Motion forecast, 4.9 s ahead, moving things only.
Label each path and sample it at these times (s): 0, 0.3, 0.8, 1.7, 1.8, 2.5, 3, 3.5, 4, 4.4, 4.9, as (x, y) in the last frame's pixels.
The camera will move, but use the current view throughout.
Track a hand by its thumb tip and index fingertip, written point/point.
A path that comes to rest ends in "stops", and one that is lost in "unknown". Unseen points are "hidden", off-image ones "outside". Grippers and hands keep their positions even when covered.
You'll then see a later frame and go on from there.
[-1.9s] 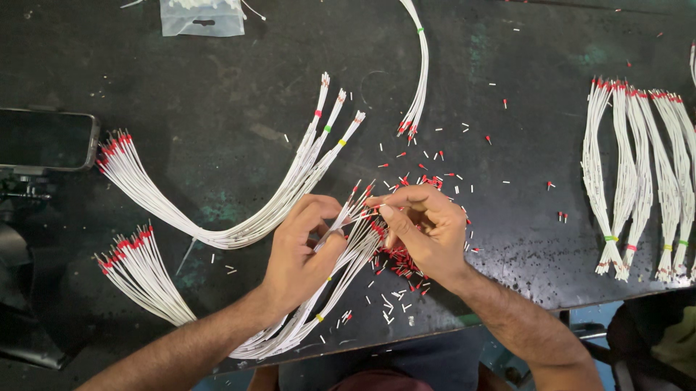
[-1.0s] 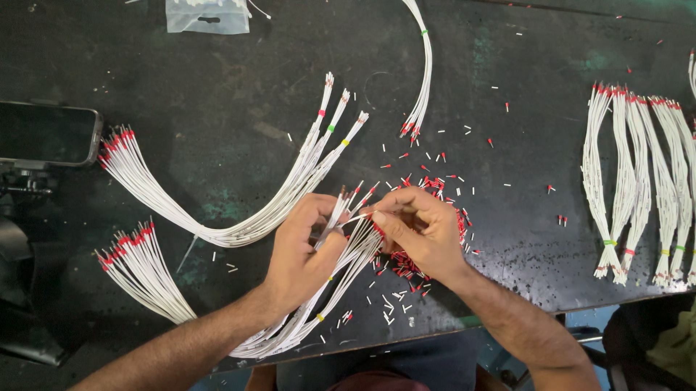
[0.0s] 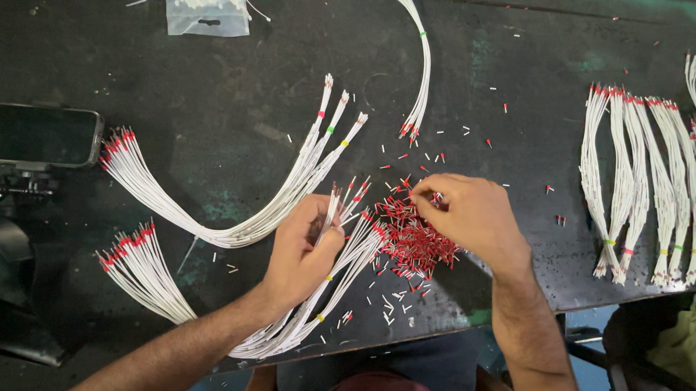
small red ferrule: (412, 197) (385, 208) (380, 210) (377, 205) (377, 206) (371, 215) hidden hidden hidden hidden hidden
small red ferrule: hidden hidden hidden hidden hidden hidden hidden hidden (394, 188) (388, 202) (380, 208)
left hand: (337, 231)/(342, 220) (345, 231)/(341, 219) (350, 230)/(344, 224) (351, 228)/(343, 223) (353, 229)/(345, 224) (354, 230)/(346, 225) (337, 226)/(333, 204) (336, 229)/(344, 221) (337, 231)/(338, 220) (343, 237)/(340, 226) (345, 237)/(343, 228)
right hand: (416, 202)/(418, 195) (394, 211)/(396, 199) (396, 213)/(398, 208) (391, 209)/(391, 198) (392, 208)/(392, 197) (383, 218)/(382, 210) (410, 209)/(415, 189) (398, 223)/(402, 206) (406, 204)/(398, 187) (398, 205)/(396, 195) (397, 206)/(391, 200)

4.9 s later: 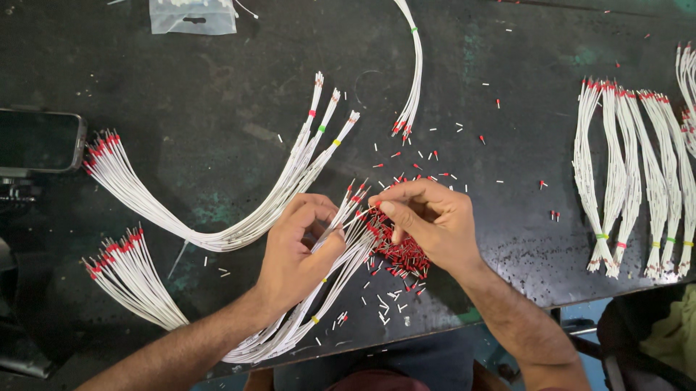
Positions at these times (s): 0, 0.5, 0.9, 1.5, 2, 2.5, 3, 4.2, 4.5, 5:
small red ferrule: hidden hidden hidden hidden (389, 187) (361, 218) (371, 204) hidden hidden hidden
left hand: (339, 237)/(337, 228) (340, 236)/(338, 226) (332, 232)/(329, 212) (321, 230)/(329, 234) (330, 234)/(334, 217) (335, 239)/(333, 223) (339, 244)/(334, 229) (336, 229)/(332, 230) (336, 228)/(345, 230) (333, 228)/(347, 233)
right hand: (390, 205)/(384, 198) (387, 210)/(383, 202) (401, 187)/(405, 164) (404, 185)/(404, 180) (392, 193)/(397, 181) (371, 222)/(369, 211) (384, 206)/(374, 199) (395, 194)/(393, 188) (396, 196)/(402, 192) (394, 197)/(399, 186)

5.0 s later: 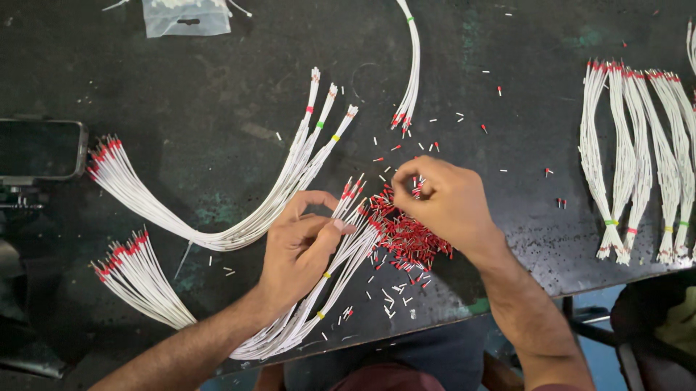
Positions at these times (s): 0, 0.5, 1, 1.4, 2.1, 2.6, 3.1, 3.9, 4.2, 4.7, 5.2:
small red ferrule: (394, 186) (374, 200) (373, 202) (374, 202) (365, 214) hidden hidden hidden hidden hidden hidden
small red ferrule: hidden hidden hidden hidden hidden hidden (385, 200) (374, 206) (372, 207) (371, 211) hidden
left hand: (335, 224)/(351, 228) (342, 228)/(351, 231) (347, 230)/(353, 230) (348, 230)/(353, 230) (349, 230)/(354, 227) (340, 222)/(348, 233) (337, 224)/(347, 231) (342, 224)/(346, 226) (346, 225)/(347, 227) (348, 225)/(348, 226) (341, 222)/(348, 223)
right hand: (396, 190)/(401, 179) (389, 197)/(383, 191) (388, 198)/(382, 194) (388, 198)/(382, 194) (375, 212)/(369, 206) (394, 189)/(395, 183) (385, 194)/(397, 187) (386, 208)/(377, 199) (385, 204)/(377, 198) (384, 205)/(377, 201) (368, 250)/(386, 247)

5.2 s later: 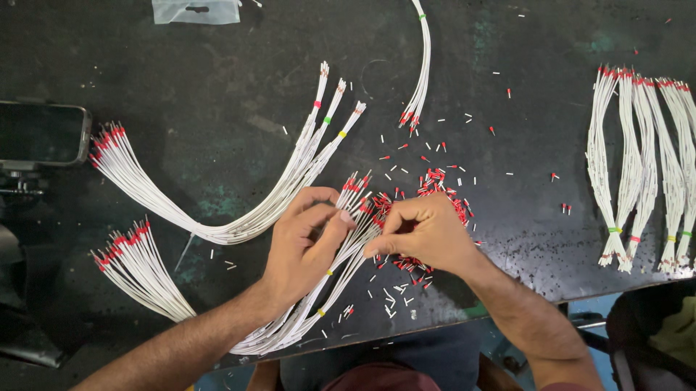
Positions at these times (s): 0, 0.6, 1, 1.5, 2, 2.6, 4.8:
white wire bundle with red ferrules and yellow bands: (263, 340) (261, 338) (260, 337) (249, 336) (259, 320) (290, 293) hidden
left hand: (344, 219)/(351, 221) (328, 210)/(313, 182) (327, 209)/(317, 185) (314, 206)/(308, 180) (316, 219)/(316, 190) (343, 251)/(343, 211) unknown
right hand: (370, 249)/(388, 247) (354, 299)/(331, 256) (350, 281)/(332, 264) (337, 277)/(324, 262) (342, 253)/(334, 238) (358, 225)/(349, 218) (349, 235)/(334, 226)

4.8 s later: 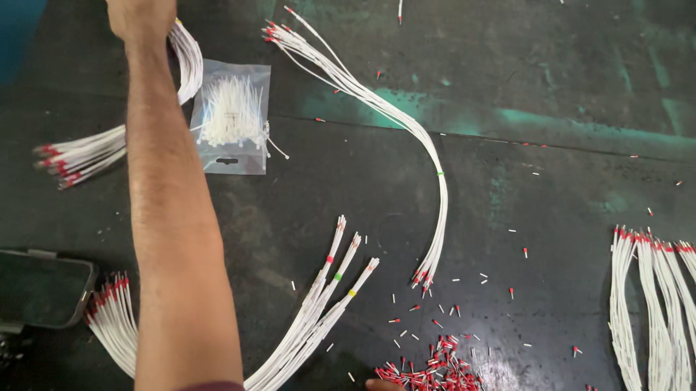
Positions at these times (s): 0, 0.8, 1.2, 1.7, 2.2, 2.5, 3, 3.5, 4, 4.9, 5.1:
white wire bundle with red, green and yellow bands: (266, 378) (266, 378) (266, 378) (266, 378) (266, 378) (266, 378) (254, 370) outside outside outside outside
smartphone on a black head-strap mount: (38, 296) (38, 296) (38, 296) (38, 296) (55, 275) (70, 229) (64, 224) stops
right hand: (346, 372)/(331, 365) outside outside outside/(335, 390) (345, 386)/(337, 385) (344, 390)/(337, 387) (355, 366)/(352, 362) (358, 350)/(358, 339) (350, 364)/(349, 333) (311, 371)/(285, 376) outside

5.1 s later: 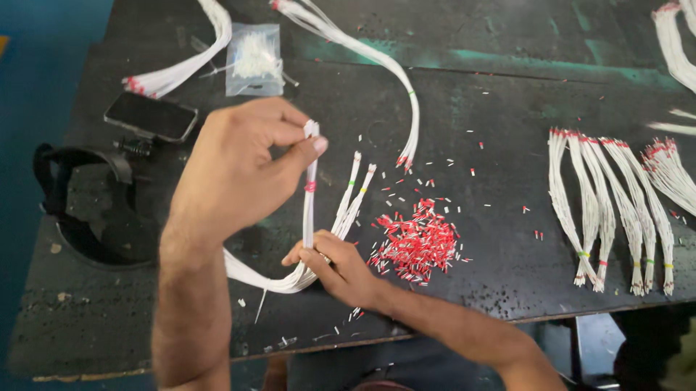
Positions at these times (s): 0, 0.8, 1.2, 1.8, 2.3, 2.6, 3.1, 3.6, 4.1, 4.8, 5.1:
white wire bundle with red, green and yellow bands: (299, 278) (284, 279) (301, 276) (327, 282) (307, 286) (290, 271) (298, 267) (320, 273) (307, 251) (316, 230) (314, 251)
left hand: (324, 144)/(316, 144) (341, 148)/(331, 155) (367, 154)/(364, 157) (321, 165)/(326, 165) (288, 146)/(287, 153) (257, 133)/(247, 140) (296, 121)/(290, 128) (333, 201)/(338, 209) (286, 226)/(292, 232) (294, 233)/(288, 237) (292, 260)/(284, 263)
right hand: (308, 247)/(298, 249) (343, 209)/(328, 196) (336, 219)/(314, 220) (306, 250)/(291, 263) (285, 249)/(268, 271) (272, 256)/(265, 244) (267, 267)/(256, 267) (369, 235)/(361, 216) (331, 205)/(322, 204) (367, 239)/(371, 236) (368, 244)/(378, 240)

